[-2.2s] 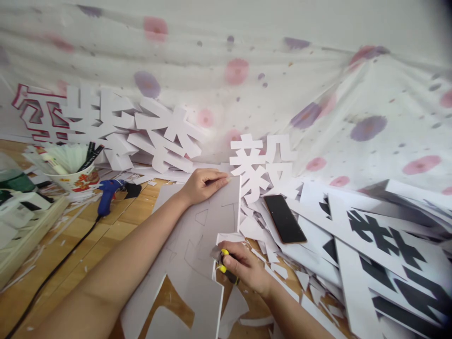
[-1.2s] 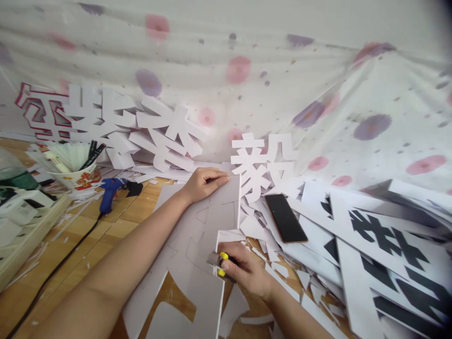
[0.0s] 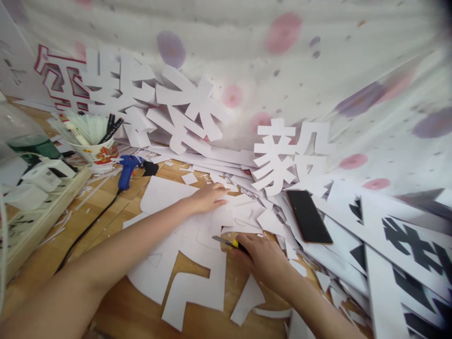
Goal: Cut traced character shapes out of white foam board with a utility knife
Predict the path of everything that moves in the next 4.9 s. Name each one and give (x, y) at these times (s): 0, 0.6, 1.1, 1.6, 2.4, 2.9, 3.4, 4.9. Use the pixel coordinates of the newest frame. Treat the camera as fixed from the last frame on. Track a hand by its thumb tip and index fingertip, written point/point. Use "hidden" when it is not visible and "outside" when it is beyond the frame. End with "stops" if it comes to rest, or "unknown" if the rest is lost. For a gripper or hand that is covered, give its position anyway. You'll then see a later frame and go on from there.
yellow and black utility knife: (244, 248) (238, 247) (237, 245) (236, 245) (237, 243) (240, 243) (245, 244) (236, 242)
right hand: (237, 249)/(240, 251) (230, 247)/(236, 247) (230, 247)/(236, 247) (231, 247)/(236, 246) (236, 245)/(233, 236) (238, 245)/(237, 239) (242, 247)/(239, 240) (230, 245)/(236, 245)

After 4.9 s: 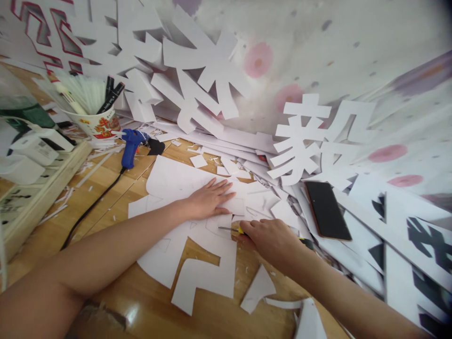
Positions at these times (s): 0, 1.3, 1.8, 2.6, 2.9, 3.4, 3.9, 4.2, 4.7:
white foam board with traced characters: (191, 227) (191, 225) (187, 233) (180, 238) stops
yellow and black utility knife: (249, 232) (273, 239) (280, 236) (271, 226) (268, 229) (257, 223) (248, 214) (240, 210) (236, 210)
left hand: (232, 213)/(235, 194) (222, 186)/(224, 175) (224, 186)/(221, 172) (211, 187)/(206, 177) (216, 192)/(217, 177) (221, 204)/(223, 189) (221, 203)/(219, 184) stops
right hand: (241, 234)/(248, 234) (265, 239)/(270, 242) (272, 234)/(276, 238) (259, 205)/(261, 213) (257, 209)/(257, 212) (246, 205)/(247, 200) (240, 199)/(240, 186) (231, 193)/(231, 179) (226, 195)/(228, 179)

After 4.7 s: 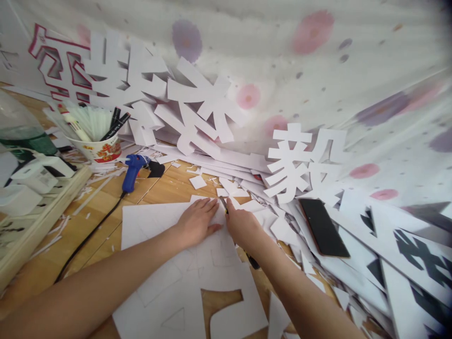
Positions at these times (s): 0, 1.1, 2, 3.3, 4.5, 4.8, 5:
white foam board with traced characters: (186, 267) (188, 268) (187, 269) (192, 281) stops
yellow and black utility knife: (239, 232) (279, 240) (267, 239) (249, 246) (252, 251) (254, 254) (255, 257)
long notched white foam strip: hidden (233, 206) (210, 195) stops
left hand: (221, 225)/(220, 206) (210, 206)/(208, 198) (221, 251)/(225, 218) (226, 248)/(228, 221) stops
right hand: (228, 217)/(229, 199) (262, 230)/(268, 206) (256, 230)/(259, 203) (239, 228)/(235, 210) (240, 233)/(235, 212) (241, 236)/(235, 214) (241, 238)/(236, 216)

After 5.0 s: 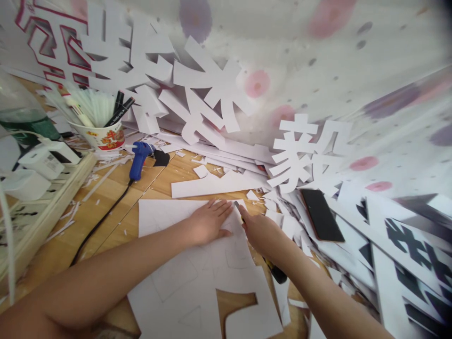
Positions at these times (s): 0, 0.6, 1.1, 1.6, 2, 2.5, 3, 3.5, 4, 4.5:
yellow and black utility knife: (259, 241) (262, 248) (263, 253) (266, 258) (268, 262) (270, 264) (272, 266) (259, 239) stops
right hand: (247, 224)/(241, 204) (247, 229)/(241, 208) (248, 233)/(243, 212) (250, 237)/(244, 215) (252, 240)/(246, 217) (252, 241)/(245, 219) (253, 241)/(245, 219) (249, 220)/(245, 203) stops

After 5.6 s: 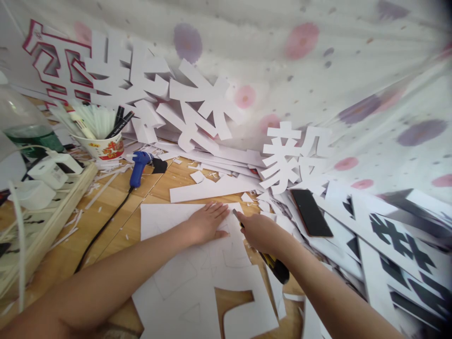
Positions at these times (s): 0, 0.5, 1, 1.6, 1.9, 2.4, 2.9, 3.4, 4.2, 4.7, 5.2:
white foam board with traced characters: (198, 264) (198, 264) (198, 264) (202, 263) (193, 264) (204, 256) (206, 256) (194, 250) (213, 212) (228, 218) (232, 221)
yellow and black utility knife: (260, 248) (266, 256) (268, 258) (303, 256) (290, 241) (286, 222) (286, 222) (286, 222) (307, 234) (278, 239) (269, 239)
left hand: (229, 234)/(230, 211) (230, 234)/(229, 212) (230, 235)/(229, 212) (235, 240)/(233, 208) (232, 207)/(226, 199) (242, 201)/(236, 206) (244, 201)/(236, 204) (235, 193)/(228, 197) (276, 190)/(271, 196) (285, 195)/(287, 197) (290, 198)/(294, 196)
right hand: (246, 227)/(238, 212) (249, 236)/(241, 220) (250, 237)/(242, 221) (284, 231)/(279, 212) (277, 227)/(275, 210) (250, 209)/(248, 217) (251, 207)/(254, 219) (280, 219)/(283, 221) (305, 245)/(295, 225) (275, 245)/(268, 237) (262, 242)/(255, 238)

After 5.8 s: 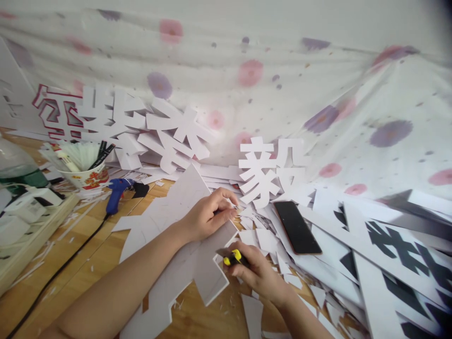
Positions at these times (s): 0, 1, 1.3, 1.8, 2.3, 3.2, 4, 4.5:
yellow and black utility knife: (234, 258) (232, 257) (233, 259) (243, 267) (258, 279) (246, 289) (244, 289) (244, 292)
left hand: (236, 211)/(235, 206) (236, 211)/(230, 205) (237, 212)/(231, 207) (242, 220)/(236, 215) (245, 219)/(243, 217) (237, 224)/(238, 219) stops
right hand: (230, 271)/(231, 267) (224, 266)/(228, 267) (226, 268)/(233, 269) (240, 278)/(236, 271) (252, 281)/(248, 278) (241, 288)/(239, 287) (237, 287)/(237, 287) (235, 287)/(236, 289)

